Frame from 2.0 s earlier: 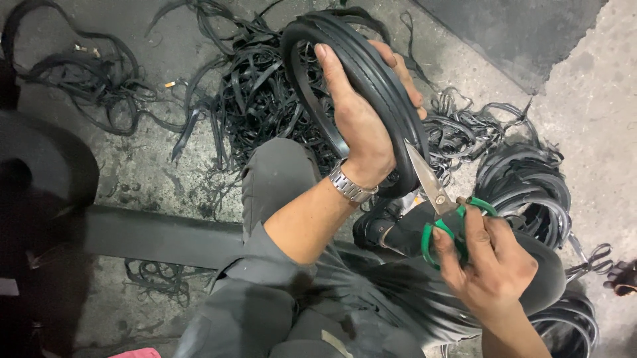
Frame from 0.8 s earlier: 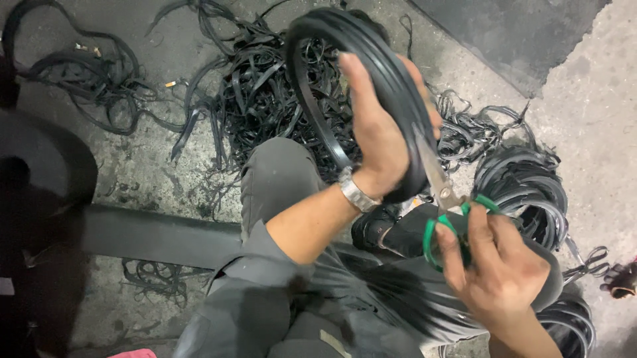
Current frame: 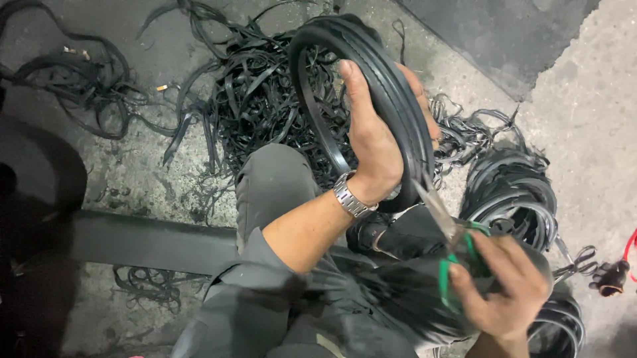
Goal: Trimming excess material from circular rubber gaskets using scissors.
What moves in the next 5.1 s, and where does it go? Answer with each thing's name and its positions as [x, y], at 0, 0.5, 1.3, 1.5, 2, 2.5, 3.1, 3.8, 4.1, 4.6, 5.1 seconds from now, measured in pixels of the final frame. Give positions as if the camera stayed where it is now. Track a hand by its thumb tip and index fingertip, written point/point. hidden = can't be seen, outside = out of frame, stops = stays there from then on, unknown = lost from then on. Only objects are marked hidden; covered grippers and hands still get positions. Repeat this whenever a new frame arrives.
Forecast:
black rubber gasket ring: [388, 92] [390, 90] [391, 89] [391, 87] [380, 89] [318, 78] [292, 54] [374, 114] [375, 108] [386, 102] [384, 100]
green-handled scissors: [456, 239] [445, 208] [451, 201] [455, 206] [419, 199] [431, 160] [391, 148] [422, 231] [420, 236] [428, 225] [431, 222]
left hand: [338, 67]/[416, 91] [341, 67]/[419, 92] [343, 67]/[420, 89] [345, 66]/[422, 89] [333, 61]/[404, 85] [302, 29]/[334, 51] [251, 33]/[283, 42] [333, 67]/[386, 79] [330, 62]/[388, 73] [335, 62]/[399, 70] [334, 62]/[396, 69]
right hand: [455, 258]/[479, 228] [439, 231]/[468, 206] [447, 222]/[472, 199] [452, 228]/[477, 203] [417, 222]/[442, 203] [414, 199]/[431, 173] [375, 191]/[397, 172] [417, 249]/[441, 228] [414, 255]/[440, 235] [420, 242]/[447, 225] [421, 239]/[449, 221]

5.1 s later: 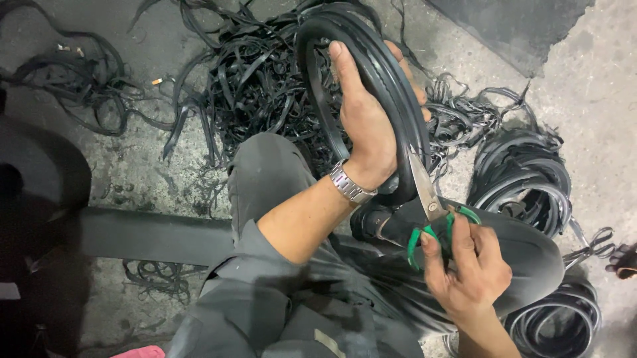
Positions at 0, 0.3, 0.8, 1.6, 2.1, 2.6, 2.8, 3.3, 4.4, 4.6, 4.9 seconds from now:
black rubber gasket ring: [383, 87] [380, 84] [384, 85] [386, 85] [384, 85] [385, 82] [386, 82] [389, 84] [408, 88] stops
green-handled scissors: [435, 212] [432, 216] [435, 208] [437, 205] [438, 203] [448, 208] [446, 209] [448, 211] [463, 190] [461, 200] [451, 206]
left hand: [330, 48]/[395, 53] [329, 46]/[395, 51] [332, 45]/[399, 53] [336, 46]/[402, 53] [332, 47]/[399, 52] [335, 46]/[407, 55] [336, 46]/[404, 54] [340, 47]/[412, 56] [371, 70]/[439, 88] [366, 64]/[435, 87] [364, 64]/[434, 84]
right hand: [425, 230]/[454, 211] [424, 235]/[452, 215] [425, 225]/[452, 206] [422, 222]/[456, 199] [431, 220]/[456, 200] [441, 229]/[467, 208] [439, 230]/[466, 209] [441, 234]/[465, 213] [457, 215]/[484, 191] [459, 228]/[481, 203] [441, 229]/[472, 206]

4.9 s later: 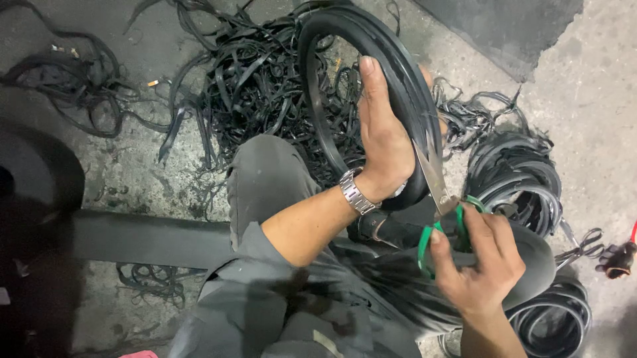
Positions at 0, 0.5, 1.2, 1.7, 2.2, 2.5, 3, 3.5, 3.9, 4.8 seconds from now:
black rubber gasket ring: [400, 87] [398, 87] [401, 86] [406, 86] [410, 87] [417, 85] [423, 77] [463, 93] [464, 112] [397, 103]
green-handled scissors: [445, 206] [445, 202] [455, 206] [456, 201] [459, 198] [464, 197] [477, 189] [528, 148] [531, 143] [447, 199]
left hand: [359, 65]/[427, 86] [356, 66]/[421, 90] [362, 67]/[426, 95] [369, 71]/[432, 96] [376, 73]/[440, 93] [386, 76]/[445, 103] [419, 89]/[456, 108] [479, 173]/[488, 164] [476, 187]/[488, 180] [354, 59]/[416, 84]
right hand: [435, 228]/[464, 205] [436, 223]/[462, 202] [449, 233]/[477, 207] [447, 227]/[477, 205] [451, 223]/[480, 201] [455, 223]/[485, 200] [469, 216]/[499, 194] [531, 149]/[541, 135] [499, 181]/[518, 157] [439, 216]/[462, 194]

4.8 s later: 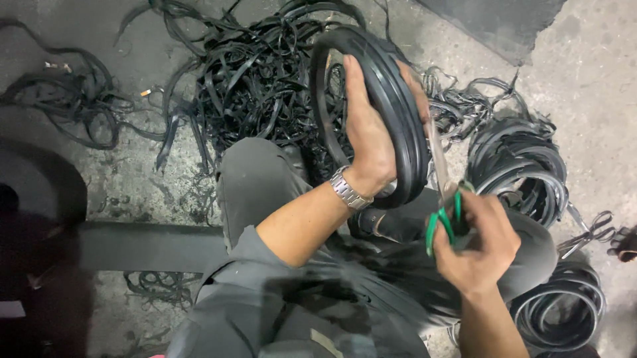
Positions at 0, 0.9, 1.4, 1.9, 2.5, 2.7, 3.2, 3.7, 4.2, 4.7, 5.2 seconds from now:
black rubber gasket ring: [388, 101] [378, 92] [380, 89] [374, 90] [373, 87] [377, 86] [378, 85] [382, 85] [384, 85] [381, 86] [394, 83]
green-handled scissors: [445, 197] [436, 212] [435, 202] [432, 204] [440, 196] [441, 203] [439, 200] [442, 206] [439, 203] [439, 200] [451, 190]
left hand: [342, 59]/[407, 82] [322, 50]/[391, 66] [324, 52]/[398, 68] [319, 50]/[393, 67] [319, 51]/[393, 65] [325, 50]/[396, 68] [327, 52]/[400, 70] [332, 53]/[408, 74] [334, 56]/[410, 77] [337, 61]/[410, 78] [352, 66]/[419, 91]
right hand: [438, 215]/[461, 191] [428, 229]/[454, 205] [427, 219]/[454, 198] [422, 223]/[450, 201] [435, 216]/[455, 194] [437, 227]/[458, 201] [431, 220]/[457, 199] [437, 228]/[461, 202] [430, 221]/[454, 201] [432, 221]/[458, 200] [445, 214]/[473, 191]

